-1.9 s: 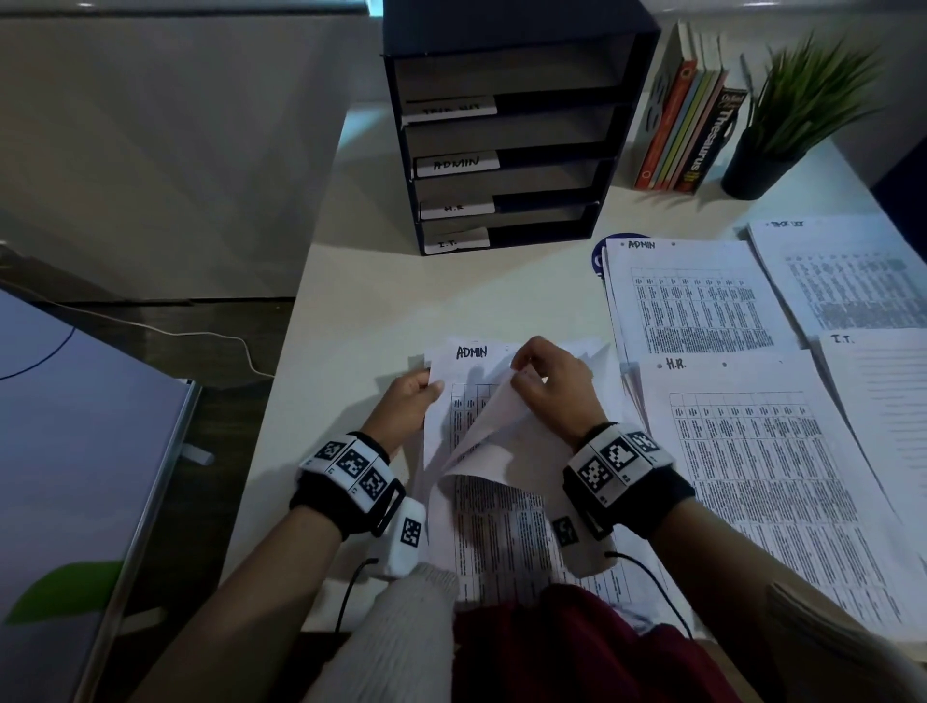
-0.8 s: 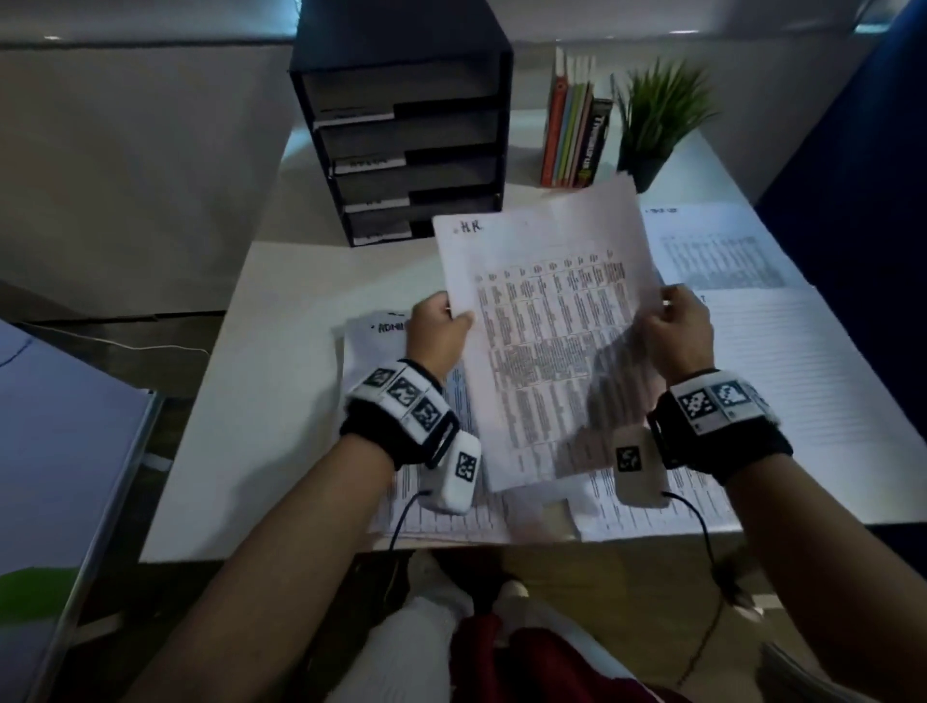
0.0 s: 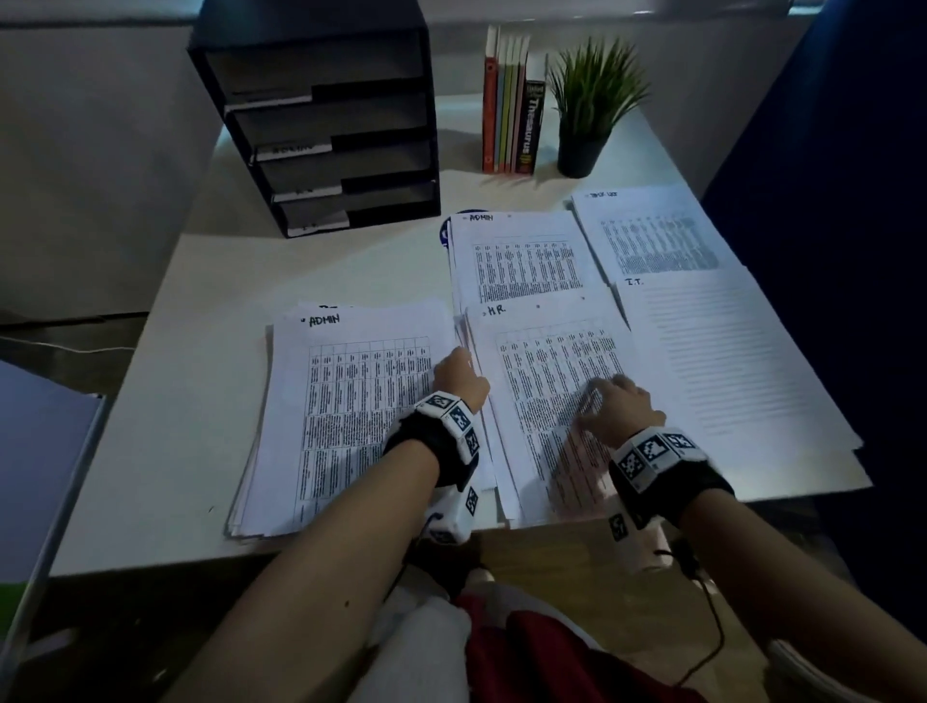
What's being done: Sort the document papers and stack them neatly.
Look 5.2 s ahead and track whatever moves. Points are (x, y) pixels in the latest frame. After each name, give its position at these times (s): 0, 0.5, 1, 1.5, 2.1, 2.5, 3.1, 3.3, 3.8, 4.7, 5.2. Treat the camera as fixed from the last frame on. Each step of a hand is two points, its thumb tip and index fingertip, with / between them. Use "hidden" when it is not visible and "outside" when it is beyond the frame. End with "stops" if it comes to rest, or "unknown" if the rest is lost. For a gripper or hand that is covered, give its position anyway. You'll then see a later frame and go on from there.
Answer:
bunch of sheets labeled ADMIN: (365, 413) (365, 413) (419, 446) (417, 453) (420, 454) (420, 453) (422, 456) stops
left hand: (471, 376)/(470, 360) (297, 318)/(316, 323) (295, 322)/(300, 308) (305, 304)/(303, 345) (277, 315)/(293, 303) (279, 332)/(287, 341) (288, 328)/(296, 310) (286, 325)/(289, 314) (288, 328)/(287, 298) (287, 305)/(301, 335) (295, 330)/(296, 310)
right hand: (575, 414)/(586, 385) (399, 329)/(405, 304) (359, 387)/(360, 338) (353, 389)/(353, 320) (354, 383)/(342, 317) (352, 381)/(334, 303) (358, 373)/(342, 334) (357, 370)/(335, 311) (357, 378)/(333, 308) (358, 370)/(351, 340) (337, 375)/(330, 336)

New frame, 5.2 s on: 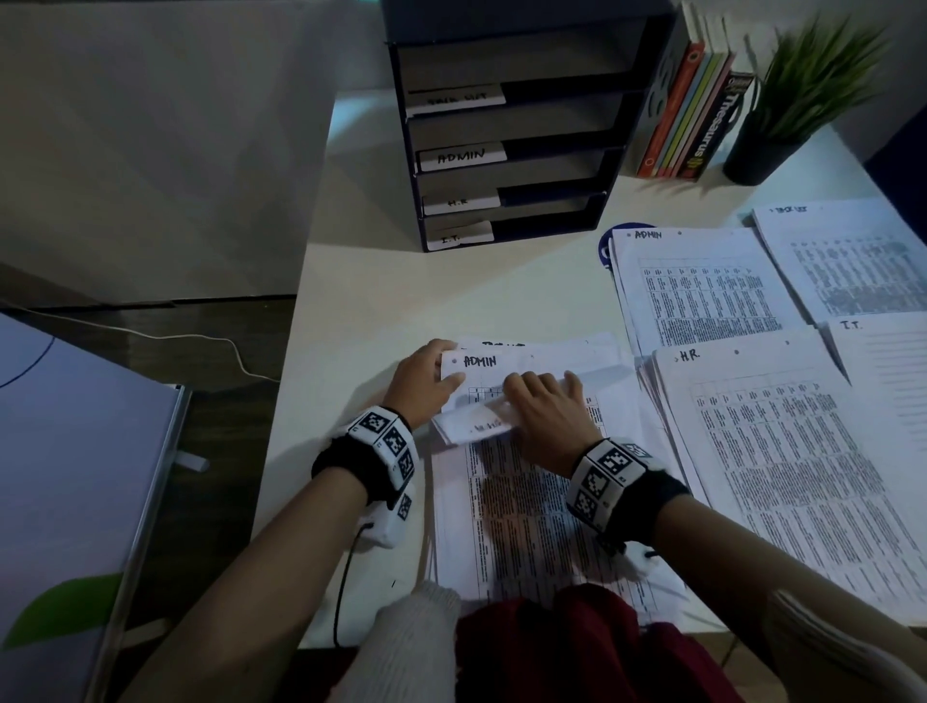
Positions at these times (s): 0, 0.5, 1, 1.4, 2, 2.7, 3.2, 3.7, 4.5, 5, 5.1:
printed sheet labeled H.R.: (789, 461) (789, 461) (789, 461) (789, 461) (789, 461) (789, 461) (829, 477) (805, 464) (791, 464) stops
bunch of sheets labeled ADMIN: (536, 486) (536, 491) (545, 423) (583, 230) (598, 183) (745, 180) (730, 241) (712, 299) (704, 304) stops
left hand: (460, 370)/(456, 345) (468, 348)/(469, 358) (507, 326)/(492, 331) (525, 233)/(502, 202) (528, 196)/(506, 207) (661, 198)/(661, 215) (663, 238)/(654, 233) (640, 324)/(619, 309) (466, 361)/(478, 348) (453, 385)/(462, 384) (477, 400)/(479, 404)
right hand: (511, 426)/(499, 379) (522, 459)/(511, 400) (550, 271)/(548, 266) (675, 264)/(675, 226) (701, 293)/(714, 263) (718, 418)/(699, 343) (755, 409)/(755, 387) (720, 371)/(708, 330) (579, 459)/(563, 408) (577, 451)/(557, 375) (566, 438)/(544, 348)

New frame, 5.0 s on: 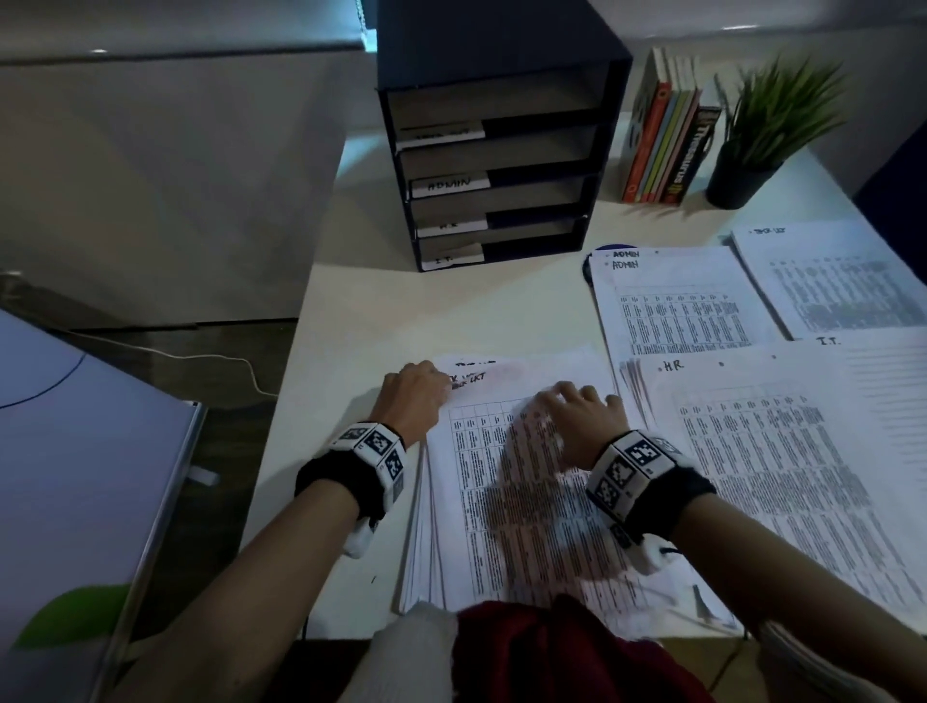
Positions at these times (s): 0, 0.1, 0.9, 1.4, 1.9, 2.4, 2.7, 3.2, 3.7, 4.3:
bunch of sheets labeled TASK LIST: (533, 486) (528, 484) (523, 486) (521, 481) (517, 480) (522, 483) (523, 477) (522, 475) (510, 420) (508, 417)
single sheet labeled ADMIN: hidden hidden hidden hidden hidden (467, 402) (533, 484) stops
left hand: (437, 391)/(447, 391) (458, 405)/(461, 409) (436, 382)/(442, 351) (440, 380)/(440, 389) (468, 404)/(473, 368) (441, 380)/(449, 380) (439, 390)/(454, 380) (453, 391)/(459, 379) (466, 377)/(476, 404) (446, 386)/(454, 356)
right hand: (555, 456)/(537, 384) (544, 443)/(524, 357) (518, 443)/(484, 390) (465, 412)/(480, 393) (463, 375)/(468, 387) (499, 379)/(495, 363) (520, 345)/(503, 355) (505, 410)/(493, 405) (506, 432)/(493, 364) (478, 371)/(479, 388)

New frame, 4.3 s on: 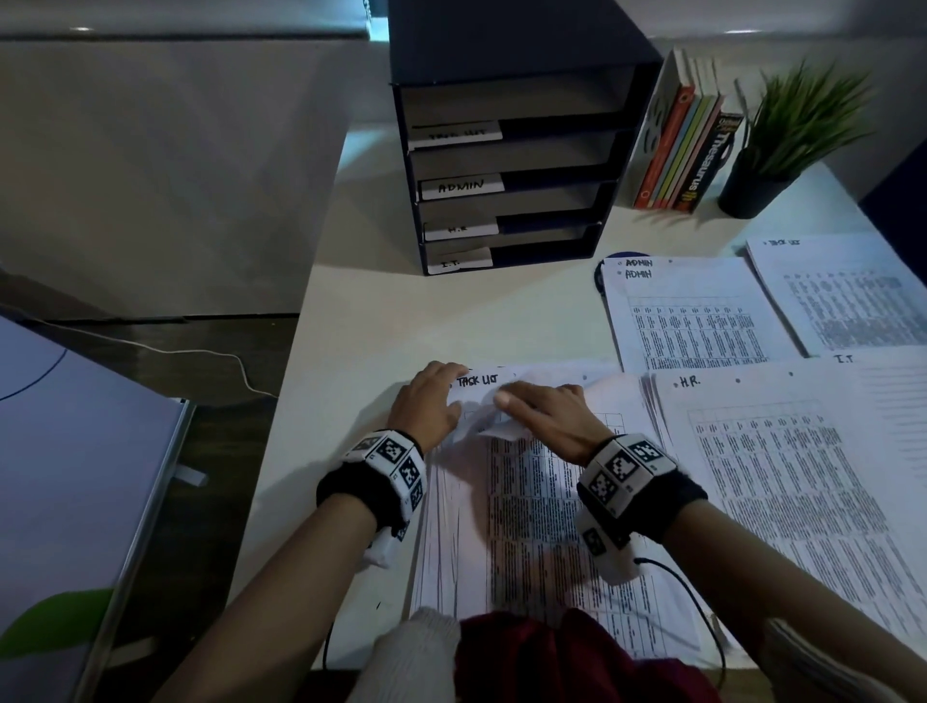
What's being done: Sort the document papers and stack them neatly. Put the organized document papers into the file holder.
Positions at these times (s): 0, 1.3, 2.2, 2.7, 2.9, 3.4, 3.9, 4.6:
bunch of sheets labeled TASK LIST: (521, 435) (515, 443) (505, 438) (482, 369) (472, 338) (519, 384) (545, 231) (762, 188)
left hand: (454, 399)/(463, 367) (495, 420)/(494, 398) (480, 391)/(462, 368) (421, 286)/(432, 315) (412, 244)/(420, 263) (462, 252)/(471, 263) (469, 184)/(469, 185) (712, 236)/(686, 241)
right hand: (496, 390)/(490, 403) (478, 389)/(506, 420) (512, 394)/(500, 393) (496, 381)/(502, 365) (515, 395)/(523, 367) (518, 282)/(520, 271) (670, 191)/(782, 118) outside

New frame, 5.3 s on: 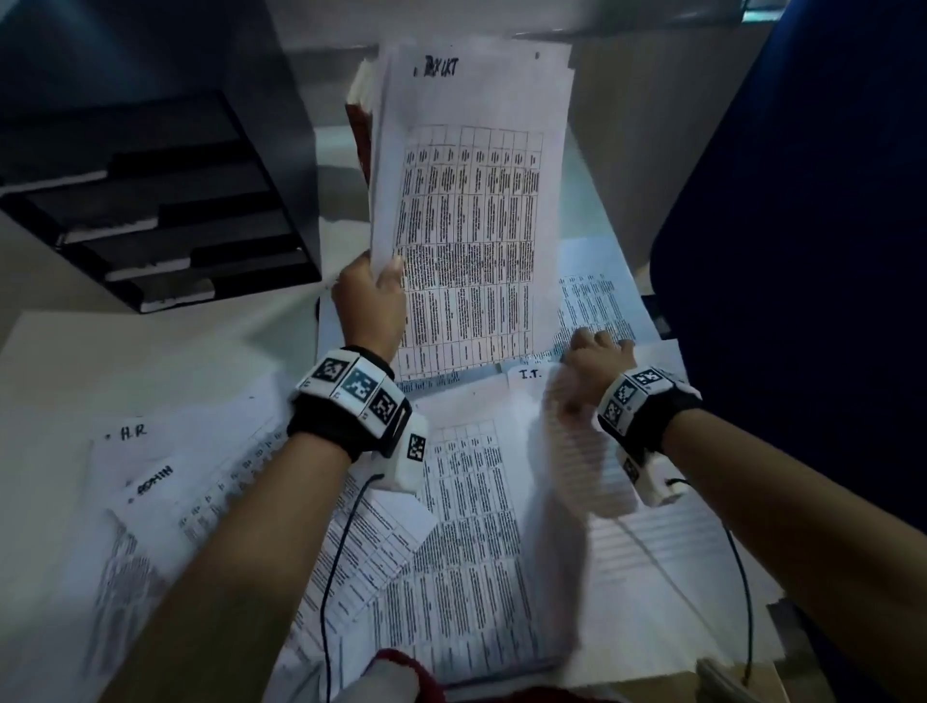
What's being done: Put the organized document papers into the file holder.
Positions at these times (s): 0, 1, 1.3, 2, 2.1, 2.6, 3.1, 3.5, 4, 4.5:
bunch of sheets labeled TASK LIST: (471, 217) (576, 313) (578, 305) stops
single sheet labeled ADMIN: (275, 536) (275, 536) (275, 536) (311, 527) (300, 525) (241, 587) (253, 585) (237, 587) (191, 579) (210, 569)
printed sheet labeled H.R.: (130, 565) (130, 565) (130, 565) (130, 565) (130, 565) (169, 467) (174, 451) (155, 476) (113, 464) hidden
bunch of sheets labeled I.T.: hidden hidden hidden hidden hidden hidden hidden (161, 429) (160, 421) (177, 412)
left hand: (395, 253)/(393, 253) (495, 348)/(483, 342) (396, 345)/(414, 331) (172, 484)/(156, 470) (160, 475)/(167, 464) (95, 455)/(142, 421) (116, 435)/(133, 432) (109, 423)/(140, 458) (128, 439)/(138, 438) (134, 404)/(148, 392)
right hand: (561, 412)/(566, 370) (564, 392)/(543, 360) (551, 389)/(533, 360) (311, 510)/(346, 435) (307, 507)/(342, 423) (195, 473)/(196, 471) (194, 478)/(202, 464) (169, 520)/(169, 499) (103, 453)/(147, 465) (136, 460)/(152, 451)

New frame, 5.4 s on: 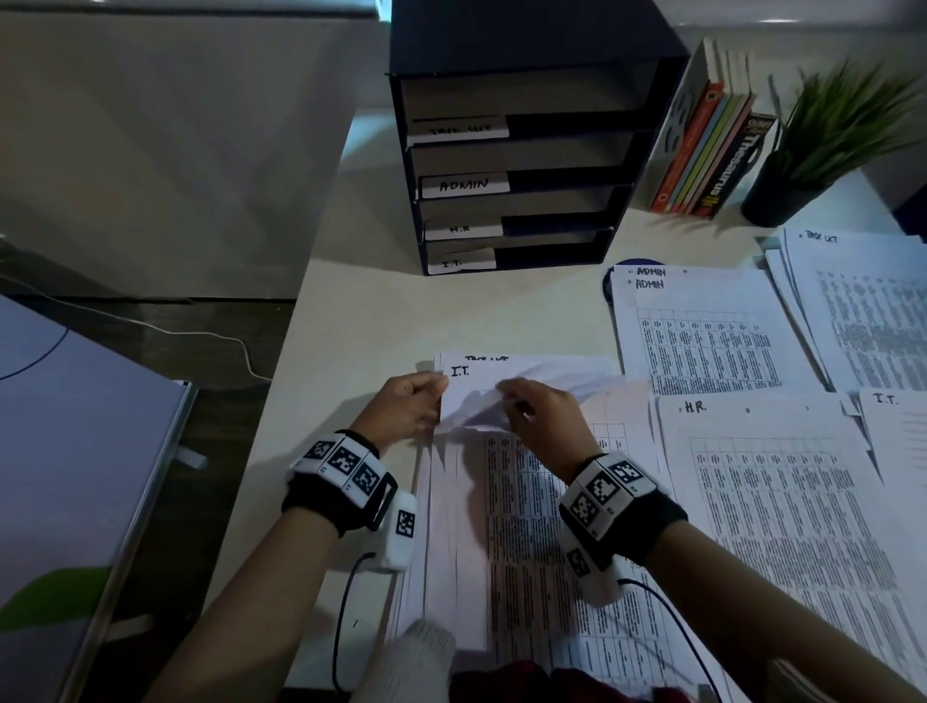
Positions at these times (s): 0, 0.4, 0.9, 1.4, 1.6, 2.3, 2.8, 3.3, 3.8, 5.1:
bunch of sheets labeled I.T.: (514, 384) (509, 394) (507, 396) (511, 397) (504, 394) (521, 366) (564, 157) (791, 201) (839, 384) outside
left hand: (449, 381)/(459, 386) (461, 392)/(466, 392) (469, 406)/(473, 390) (472, 403)/(475, 393) (451, 395)/(448, 379) (459, 362)/(466, 370) (432, 99)/(409, 125) (679, 227)/(595, 172) (716, 387)/(725, 375) (800, 465)/(833, 477)
right hand: (510, 403)/(496, 381) (486, 408)/(492, 399) (468, 376)/(484, 396) (487, 392)/(508, 410) (504, 396)/(509, 406) (515, 404)/(502, 392) (548, 348)/(596, 287) (854, 329)/(877, 305) (890, 422)/(886, 398) (906, 522)/(914, 477)

